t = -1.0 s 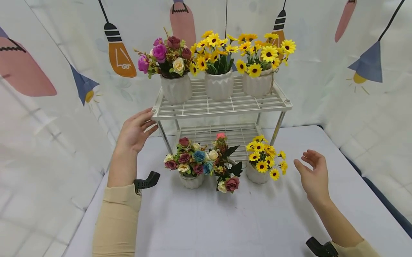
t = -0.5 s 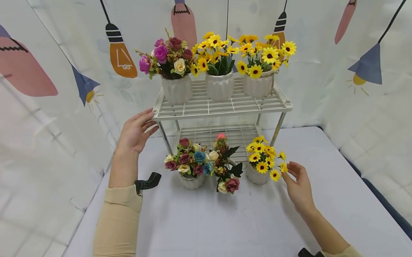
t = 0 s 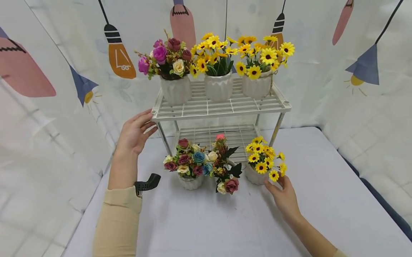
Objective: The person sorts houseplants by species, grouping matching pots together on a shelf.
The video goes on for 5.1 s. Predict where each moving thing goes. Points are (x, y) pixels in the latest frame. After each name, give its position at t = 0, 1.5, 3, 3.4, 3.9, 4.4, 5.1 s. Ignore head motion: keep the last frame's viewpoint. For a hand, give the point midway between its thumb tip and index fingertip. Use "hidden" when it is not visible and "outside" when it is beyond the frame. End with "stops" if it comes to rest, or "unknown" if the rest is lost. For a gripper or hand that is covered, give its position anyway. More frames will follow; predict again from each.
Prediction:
small white pot of yellow sunflowers: (261, 163) (262, 163) (258, 144) (255, 142) (254, 138) stops
right hand: (267, 177) (254, 169) (247, 151) (246, 148) (246, 143) (246, 143) (250, 157)

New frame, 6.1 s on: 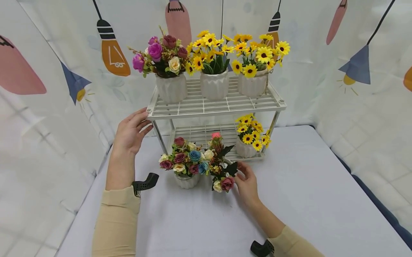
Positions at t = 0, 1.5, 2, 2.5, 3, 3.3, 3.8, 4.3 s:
white pot of roses with dark leaves: (219, 166) (220, 167) (223, 165) (226, 163) (226, 163) (228, 161) (224, 148) (223, 141)
right hand: (228, 170) (219, 173) (222, 173) (226, 170) (226, 171) (226, 169) (219, 156) (217, 148)

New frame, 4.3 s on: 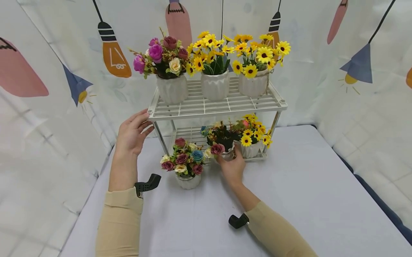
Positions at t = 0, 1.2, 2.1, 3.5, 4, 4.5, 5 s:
white pot of pink, cream and blue roses: (186, 165) (186, 165) (186, 165) (185, 162) (189, 145) (187, 139) (187, 137)
right hand: (218, 148) (220, 151) (201, 171) (179, 171) (182, 155) (179, 149) (179, 145)

